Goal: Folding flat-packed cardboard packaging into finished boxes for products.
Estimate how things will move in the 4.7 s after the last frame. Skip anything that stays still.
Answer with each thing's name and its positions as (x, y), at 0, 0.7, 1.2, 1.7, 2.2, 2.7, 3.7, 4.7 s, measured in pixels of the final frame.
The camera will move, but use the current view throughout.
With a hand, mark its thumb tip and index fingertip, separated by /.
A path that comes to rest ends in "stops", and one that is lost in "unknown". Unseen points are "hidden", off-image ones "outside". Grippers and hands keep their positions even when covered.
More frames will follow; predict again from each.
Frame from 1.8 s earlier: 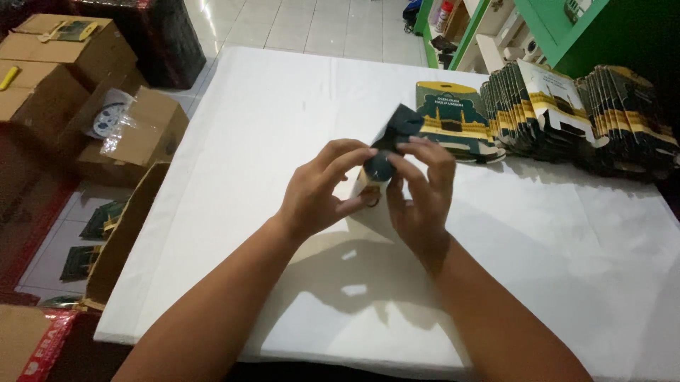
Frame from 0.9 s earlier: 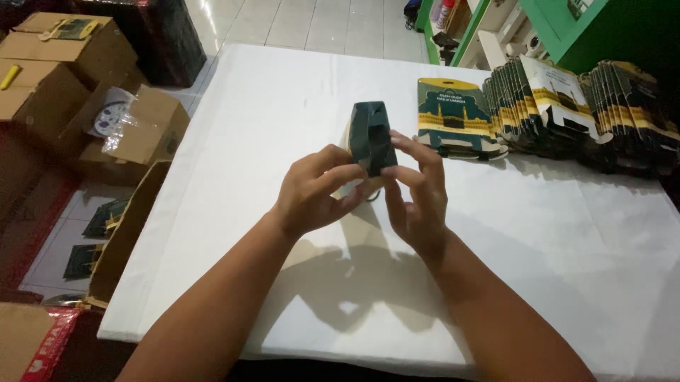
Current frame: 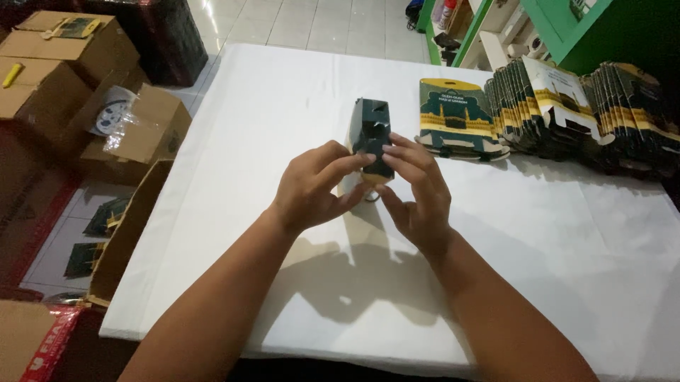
green and yellow cardboard gift box: (371, 143) (376, 142) (371, 141) (368, 145) (384, 163) (383, 166) (377, 164) (361, 160)
left hand: (369, 181)/(374, 158) (374, 184)/(383, 164) (369, 181)/(373, 169) (358, 167)/(352, 136) (361, 175)/(370, 150) (364, 187)/(349, 172) (362, 178)/(368, 148) (367, 176)/(366, 169)
right hand: (375, 185)/(382, 159) (391, 177)/(387, 184) (379, 176)/(383, 172) (361, 231)/(360, 177) (384, 171)/(395, 162) (377, 167)/(391, 177) (409, 169)/(384, 144) (375, 177)/(380, 148)

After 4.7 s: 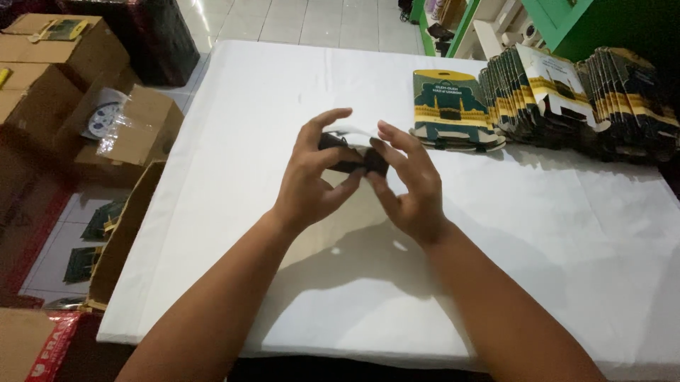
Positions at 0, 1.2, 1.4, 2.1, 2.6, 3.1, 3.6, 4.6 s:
green and yellow cardboard gift box: (353, 155) (357, 141) (360, 144) (376, 171) (369, 162) (369, 160) (371, 149) (367, 164)
left hand: (360, 171)/(358, 164) (333, 142)/(312, 120) (349, 179)/(326, 121) (372, 218)/(378, 190) (371, 201)/(363, 168) (373, 197)/(357, 166) (372, 199)/(369, 155) (365, 181)/(352, 145)
right hand: (368, 172)/(372, 143) (377, 167)/(413, 133) (358, 194)/(380, 143) (403, 163)/(403, 142) (373, 172)/(393, 122) (380, 168)/(390, 121) (360, 182)/(402, 122) (369, 182)/(386, 145)

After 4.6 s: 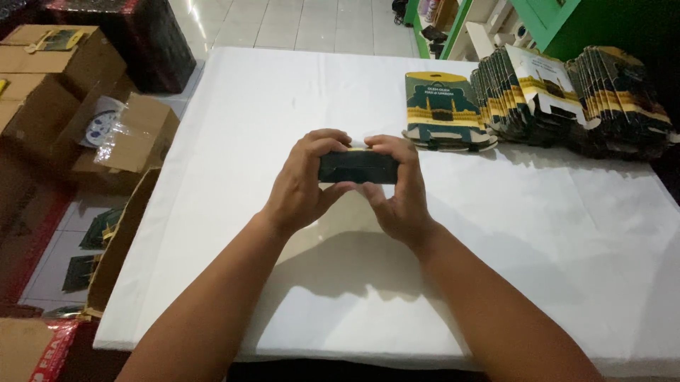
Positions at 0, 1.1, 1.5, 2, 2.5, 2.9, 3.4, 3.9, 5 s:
green and yellow cardboard gift box: (358, 166) (365, 143) (343, 145) (349, 162) (349, 155) (346, 158) (345, 158) (347, 164) (349, 162)
left hand: (357, 183)/(343, 147) (362, 169)/(314, 102) (364, 183)/(321, 103) (369, 195)/(338, 116) (336, 165)/(323, 111) (318, 151)/(327, 119) (308, 146)/(325, 117) (345, 169)/(318, 156) (344, 159)/(342, 156)
right hand: (361, 183)/(376, 147) (386, 145)/(413, 118) (381, 151)/(372, 140) (377, 188)/(360, 161) (371, 164)/(371, 145) (371, 166)/(380, 144) (371, 167)/(385, 142) (368, 166)/(383, 155) (367, 162)/(381, 132)

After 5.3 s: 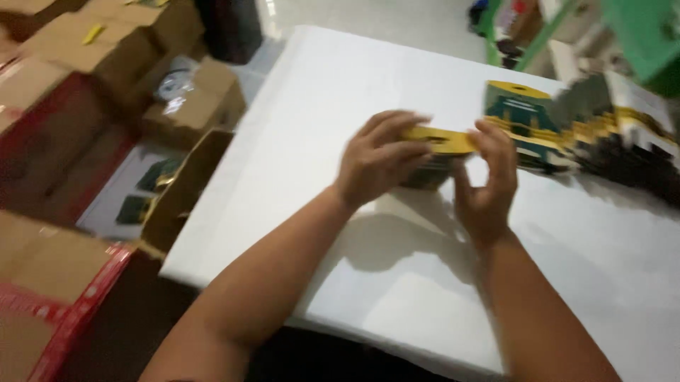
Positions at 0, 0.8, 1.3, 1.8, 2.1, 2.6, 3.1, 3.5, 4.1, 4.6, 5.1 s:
green and yellow cardboard gift box: (433, 154) (160, 121) hidden hidden hidden hidden hidden hidden hidden hidden hidden
green and yellow cardboard gift box: (521, 120) (521, 120) (521, 120) (521, 120) (525, 116) (534, 90) (407, 153) (445, 128) (448, 142) (446, 138) (457, 137)
left hand: (432, 153)/(431, 147) (151, 139)/(127, 129) (231, 120)/(224, 111) (423, 175)/(423, 150) (423, 168)/(421, 152) (416, 147)/(418, 138) (373, 106)/(399, 140) (411, 134)/(421, 118) (440, 186)/(438, 123) (442, 187)/(431, 104) (437, 162)/(445, 119)
right hand: (454, 165)/(467, 134) (411, 185)/(409, 176) (403, 189)/(403, 175) (475, 141)/(483, 139) (474, 132)/(515, 120) (540, 121)/(547, 120) (455, 142)/(451, 134) (504, 141)/(485, 125) (483, 136)/(458, 119) (458, 164)/(514, 128) (454, 159)/(469, 131)

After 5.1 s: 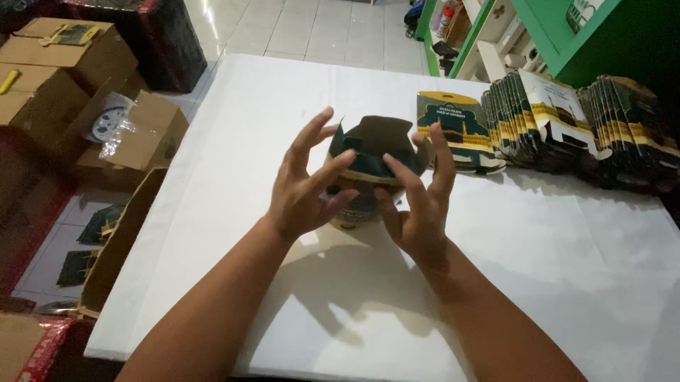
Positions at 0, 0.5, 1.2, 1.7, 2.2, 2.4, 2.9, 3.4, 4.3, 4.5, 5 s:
green and yellow cardboard gift box: (370, 170) (366, 174) (368, 159) (371, 159) (374, 158) (370, 155) (389, 153) (375, 153) stops
left hand: (362, 192)/(357, 152) (346, 170)/(353, 155) (371, 193)/(380, 162) (371, 196)/(362, 153) (373, 200)/(368, 184) (351, 205)/(323, 130) (362, 181)/(353, 139) (372, 201)/(370, 157) (368, 190)/(365, 179) (365, 192)/(363, 182) (351, 171)/(347, 145)
right hand: (377, 188)/(385, 158) (388, 186)/(391, 167) (380, 206)/(383, 181) (374, 188)/(375, 179) (367, 197)/(370, 184) (350, 213)/(376, 187) (401, 166)/(419, 143) (371, 201)/(367, 184) (372, 186)/(374, 186) (369, 201)/(373, 188) (399, 189)/(424, 156)

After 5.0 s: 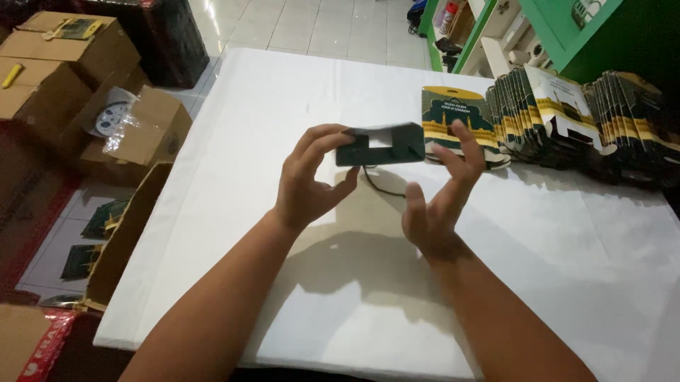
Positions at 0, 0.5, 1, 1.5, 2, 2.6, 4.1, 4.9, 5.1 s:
green and yellow cardboard gift box: (378, 146) (392, 167) (388, 167) (388, 168) (373, 161) (371, 153) (361, 150) (388, 177) (386, 176)
left hand: (356, 165)/(354, 138) (363, 182)/(368, 160) (368, 187)/(351, 180) (368, 186)/(351, 182) (367, 180)/(375, 154) (377, 183)/(377, 169) (340, 144)/(314, 127) (387, 216)/(400, 190) (385, 216)/(396, 184)
right hand: (406, 183)/(431, 150) (384, 173)/(398, 176) (386, 172)/(398, 185) (386, 174)/(397, 186) (395, 174)/(387, 154) (384, 171)/(392, 168) (375, 182)/(424, 141) (421, 174)/(416, 154) (418, 171)/(412, 146)

